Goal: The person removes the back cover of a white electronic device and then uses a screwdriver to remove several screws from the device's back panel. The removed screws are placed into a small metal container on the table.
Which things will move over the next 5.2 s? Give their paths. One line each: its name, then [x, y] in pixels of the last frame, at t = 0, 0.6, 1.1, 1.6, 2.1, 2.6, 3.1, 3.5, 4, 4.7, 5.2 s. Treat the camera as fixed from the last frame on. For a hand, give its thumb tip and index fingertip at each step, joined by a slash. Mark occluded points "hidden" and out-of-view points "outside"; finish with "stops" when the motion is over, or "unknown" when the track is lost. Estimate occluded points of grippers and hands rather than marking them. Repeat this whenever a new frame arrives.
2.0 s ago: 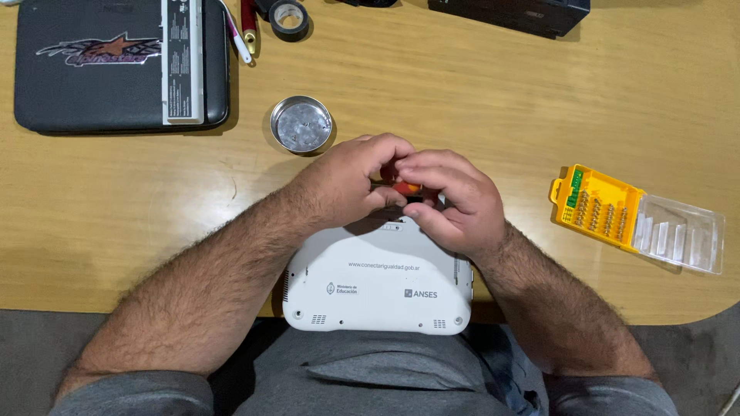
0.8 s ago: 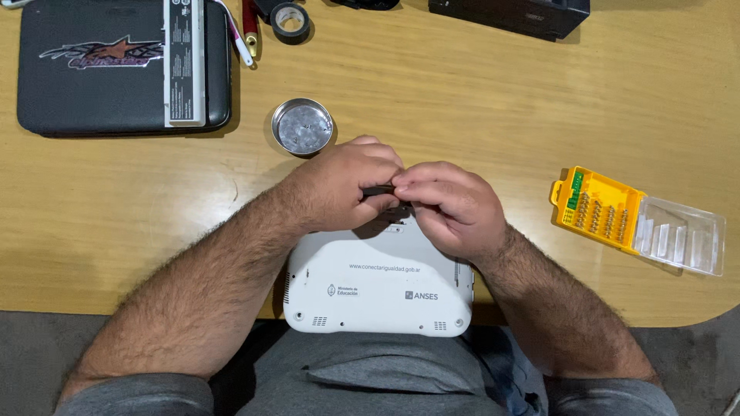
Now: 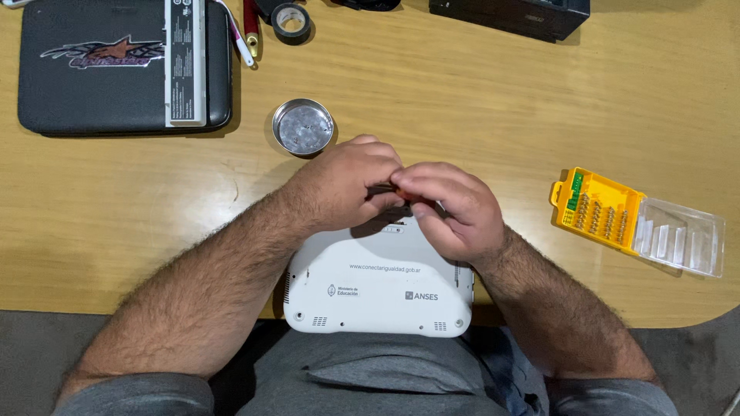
red and orange screwdriver: [406, 193] [414, 189] [423, 190] [426, 183] [423, 183] [421, 189] [469, 187] [483, 193] [483, 197] [477, 195] [468, 196]
left hand: [403, 201]/[395, 188] [368, 155]/[369, 153] [388, 199]/[384, 186] [303, 122]/[299, 118] [292, 114]/[298, 115] [317, 180]/[319, 173] [326, 185]/[316, 190] [326, 205]/[315, 197] [327, 209]/[314, 198] [329, 202]/[319, 196] [322, 192]/[318, 195]
right hand: [411, 201]/[398, 183] [413, 191]/[410, 170] [431, 198]/[435, 173] [433, 188]/[438, 168] [430, 184]/[435, 162] [418, 189]/[422, 165] [445, 198]/[446, 197] [455, 215]/[466, 212] [456, 222]/[472, 216] [452, 216]/[467, 214] [446, 213]/[459, 210]

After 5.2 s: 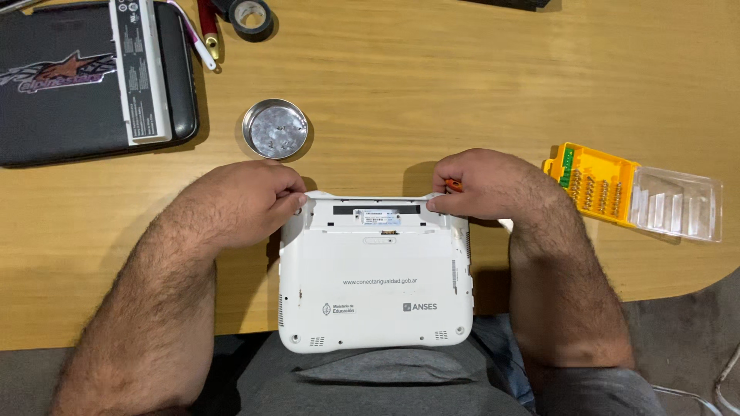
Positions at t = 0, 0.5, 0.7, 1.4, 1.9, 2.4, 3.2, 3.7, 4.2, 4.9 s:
red and orange screwdriver: [453, 185] [455, 182] [456, 182] [458, 145] [473, 142] [403, 188] [365, 221] [351, 226] [417, 196] [452, 211]
left hand: [300, 197]/[298, 200] [284, 202]/[299, 195] [275, 205]/[298, 203] [291, 183]/[285, 166] [283, 170]/[280, 166] [292, 175]/[285, 166] [318, 214]/[332, 199] [333, 228]/[331, 198] stops
right hand: [431, 205]/[445, 200] [431, 207]/[445, 204] [433, 208]/[449, 205] [455, 155]/[440, 143] [466, 137]/[464, 120] [398, 202]/[428, 175] [369, 220]/[352, 221] [365, 236]/[361, 241] [407, 201]/[409, 192] [461, 220]/[450, 220]

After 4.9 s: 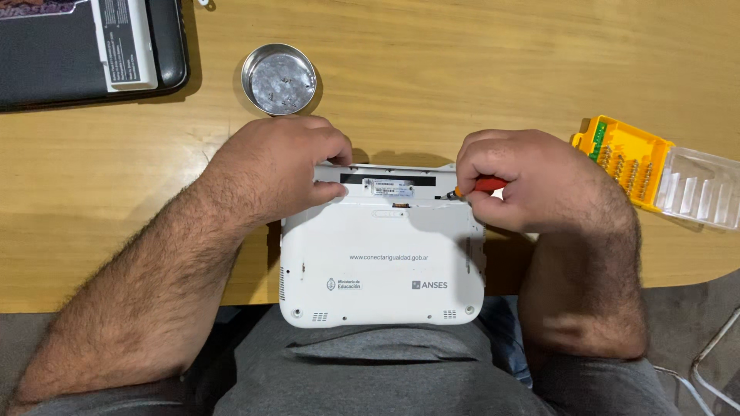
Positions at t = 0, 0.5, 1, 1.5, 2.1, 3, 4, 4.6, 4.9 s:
red and orange screwdriver: [475, 187] [483, 160] [491, 129] hidden hidden [488, 176] [480, 196] [380, 196] [377, 192]
left hand: [338, 194]/[341, 167] [337, 191]/[355, 162] [339, 195]/[352, 164] [336, 194]/[349, 171] [340, 194]/[345, 169] [346, 189]/[362, 163] [331, 162]/[360, 166] [323, 162]/[356, 163] [325, 160]/[356, 164]
right hand: [484, 198]/[472, 197] [469, 200]/[462, 207] [499, 147]/[476, 150] [445, 192]/[450, 166] [441, 179]/[460, 175] [469, 180]/[482, 168] [456, 196]/[455, 196] [358, 204]/[356, 193] [364, 199]/[360, 191]

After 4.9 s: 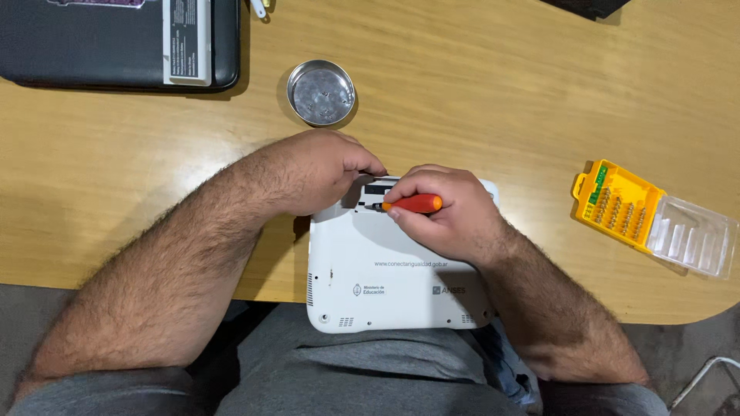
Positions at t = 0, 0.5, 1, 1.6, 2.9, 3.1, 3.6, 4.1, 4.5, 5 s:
white netbook laptop: [404, 253] [404, 254] [406, 253] [409, 254] [423, 259] [421, 259] [483, 273] [436, 344] [407, 316] [396, 268]
red and orange screwdriver: [405, 205] [402, 209] [413, 222] [537, 205] [535, 221] stops
left hand: [355, 170]/[382, 177] [356, 171]/[379, 177] [343, 154]/[377, 160] [350, 179]/[360, 168] [380, 182]/[381, 177] [381, 180]/[382, 176] [408, 180]/[418, 176] [419, 268]/[435, 196] [302, 222]/[346, 203] [332, 224]/[317, 162]
right hand: [392, 210]/[389, 202] [389, 213]/[385, 207] [390, 225]/[389, 220] [533, 228]/[521, 204] [468, 325]/[500, 291] [484, 328]/[499, 293] [439, 371]/[477, 342] outside/[496, 414] [380, 374]/[356, 349] [431, 340]/[471, 270]

